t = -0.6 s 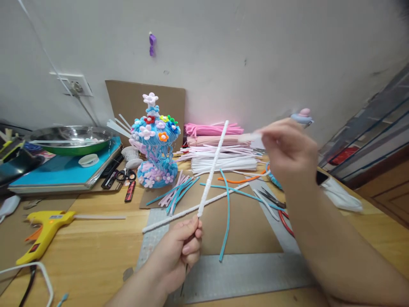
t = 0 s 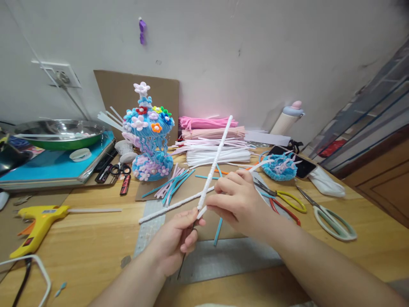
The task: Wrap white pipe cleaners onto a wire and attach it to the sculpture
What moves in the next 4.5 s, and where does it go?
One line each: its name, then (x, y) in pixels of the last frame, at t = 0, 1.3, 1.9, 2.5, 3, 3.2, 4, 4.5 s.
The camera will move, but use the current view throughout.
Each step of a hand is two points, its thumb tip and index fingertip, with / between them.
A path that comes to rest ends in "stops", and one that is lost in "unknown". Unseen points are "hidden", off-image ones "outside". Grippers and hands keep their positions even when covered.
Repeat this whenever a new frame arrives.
wire wrapped in white pipe cleaner: (209, 181) (209, 177) (229, 171) (278, 181) (268, 216) (273, 199) (268, 155) (294, 212)
white pipe cleaner: (233, 183) (239, 206) (267, 201) (286, 215) (213, 195) (191, 185) (304, 233) (346, 244)
left hand: (201, 208)/(201, 218) (203, 209)/(198, 224) (207, 229)/(206, 238) (210, 236)/(209, 248) (208, 235)/(207, 244) (198, 230)/(202, 236) (220, 209)/(218, 218) (226, 227)/(230, 238)
right hand: (210, 202)/(209, 206) (204, 210)/(205, 215) (219, 215)/(221, 224) (226, 234)/(230, 238) unknown

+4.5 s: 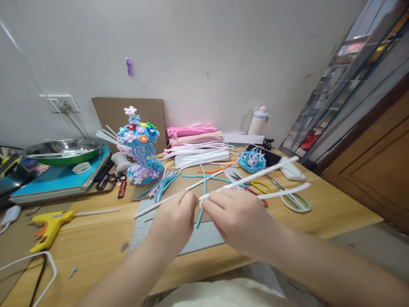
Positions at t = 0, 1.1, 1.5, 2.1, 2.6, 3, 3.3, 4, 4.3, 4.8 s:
wire wrapped in white pipe cleaner: (233, 185) (232, 188) (218, 166) (217, 173) (221, 169) (214, 163) (212, 172) (225, 199) (204, 198) (211, 185)
white pipe cleaner: (259, 198) (194, 172) (178, 164) (186, 176) (190, 169) (231, 204) (211, 205) (192, 176) (180, 183) (177, 214)
left hand: (192, 201)/(196, 209) (183, 199)/(188, 196) (176, 175)/(182, 174) (181, 175)/(180, 179) (181, 167)/(184, 171) (180, 160)/(185, 160) (185, 177)/(195, 170) (184, 189)/(183, 193) (173, 202)/(170, 193) (197, 206)/(201, 207)
right hand: (214, 209)/(212, 216) (197, 197)/(188, 201) (187, 172)/(185, 180) (188, 176)/(180, 178) (192, 169)/(190, 175) (189, 161)/(193, 167) (189, 163)/(195, 167) (192, 210)/(188, 214) (192, 197)/(195, 204) (200, 179)/(202, 186)

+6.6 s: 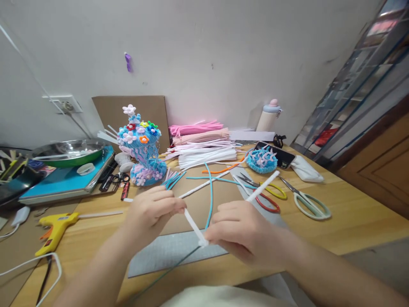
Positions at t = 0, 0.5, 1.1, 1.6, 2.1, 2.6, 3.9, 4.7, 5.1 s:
wire wrapped in white pipe cleaner: (236, 210) (260, 201) (249, 210) (239, 220) (245, 211) (257, 204) (236, 206) (241, 205) (241, 207)
white pipe cleaner: (185, 211) (197, 247) (217, 246) (194, 223) (192, 227) (214, 244) (200, 217) (207, 231) (185, 214)
left hand: (180, 209)/(185, 212) (198, 249)/(203, 245) (212, 247)/(214, 258) (191, 221)/(195, 229) (188, 223)/(196, 227) (210, 248)/(211, 257) (196, 214)/(197, 225) (206, 234)/(203, 249) (181, 210)/(179, 221)
right hand: (214, 236)/(208, 244) (219, 215)/(214, 219) (221, 219)/(215, 224) (226, 239)/(218, 249) (225, 231)/(219, 240) (225, 209)/(213, 208) (218, 221)/(210, 225) (220, 216)/(211, 218) (218, 225)/(203, 229)

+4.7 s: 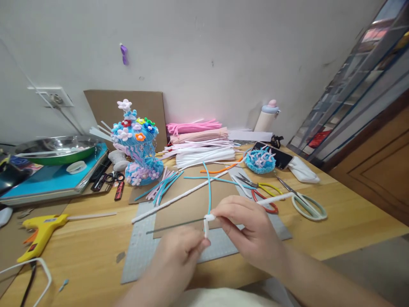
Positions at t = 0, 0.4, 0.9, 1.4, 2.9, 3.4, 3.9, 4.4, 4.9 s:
wire wrapped in white pipe cleaner: (243, 207) (243, 210) (252, 206) (231, 211) (235, 204) (240, 205) (260, 197) (252, 196) (235, 206)
white pipe cleaner: (206, 234) (184, 217) (215, 239) (188, 215) (206, 226) (189, 215) (215, 232) (212, 224) (199, 218)
left hand: (206, 237)/(202, 253) (180, 213)/(177, 224) (214, 246)/(208, 268) (180, 205)/(180, 214) (204, 228)/(202, 238) (180, 210)/(183, 214) (212, 245)/(220, 252) (208, 231)/(212, 238) (187, 207)/(191, 213)
right hand: (221, 219)/(211, 221) (218, 229)/(203, 233) (220, 213)/(205, 209) (218, 230)/(200, 237) (217, 219)/(210, 222) (221, 222)/(210, 226) (218, 211)/(208, 210) (225, 210)/(211, 208) (220, 221)/(207, 226)

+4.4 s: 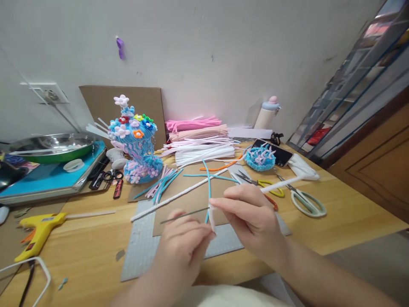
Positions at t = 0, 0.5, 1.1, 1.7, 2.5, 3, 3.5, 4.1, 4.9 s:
wire wrapped in white pipe cleaner: (252, 194) (236, 204) (243, 201) (263, 200) (260, 204) (249, 204) (234, 207) (236, 206) (235, 212)
white pipe cleaner: (212, 222) (198, 216) (198, 217) (211, 223) (207, 227) (210, 221) (201, 223) (201, 226) (209, 225)
left hand: (207, 229)/(212, 236) (186, 205)/(190, 211) (190, 212)/(194, 217) (203, 232)/(212, 234) (198, 235)/(208, 234) (202, 231)/(207, 235) (193, 212)/(197, 222) (192, 215)/(195, 220) (202, 227)/(203, 236)
right hand: (225, 208)/(211, 206) (220, 219)/(207, 224) (220, 219)/(205, 225) (223, 206)/(211, 202) (215, 218)/(208, 221) (213, 210)/(208, 213) (212, 225)/(206, 229) (213, 229)/(208, 235) (214, 224)/(210, 232)

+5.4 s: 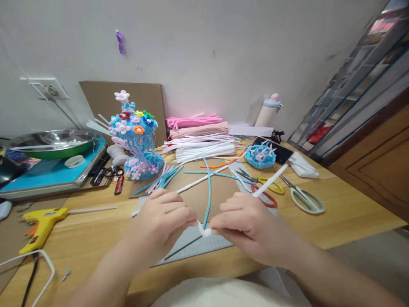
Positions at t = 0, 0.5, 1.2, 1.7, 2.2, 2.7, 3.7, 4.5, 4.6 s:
wire wrapped in white pipe cleaner: (243, 205) (268, 198) (242, 212) (265, 204) (239, 207) (260, 197) (245, 190) (216, 169) (216, 168)
white pipe cleaner: (202, 229) (208, 200) (202, 218) (205, 211) (203, 223) (200, 215) hidden (193, 204) (193, 205)
left hand: (193, 219)/(196, 227) (200, 228)/(208, 230) (195, 217)/(197, 207) (199, 226)/(203, 230) (200, 221)/(200, 227) (197, 214)/(193, 228) (201, 218)/(203, 233) (190, 209)/(190, 223) (190, 209)/(190, 224)
right hand: (215, 226)/(213, 233) (219, 205)/(215, 208) (211, 219)/(205, 225) (216, 209)/(211, 213) (211, 222)/(206, 228) (214, 213)/(207, 214) (216, 217)/(199, 224) (214, 172)/(213, 174) (221, 160)/(220, 162)

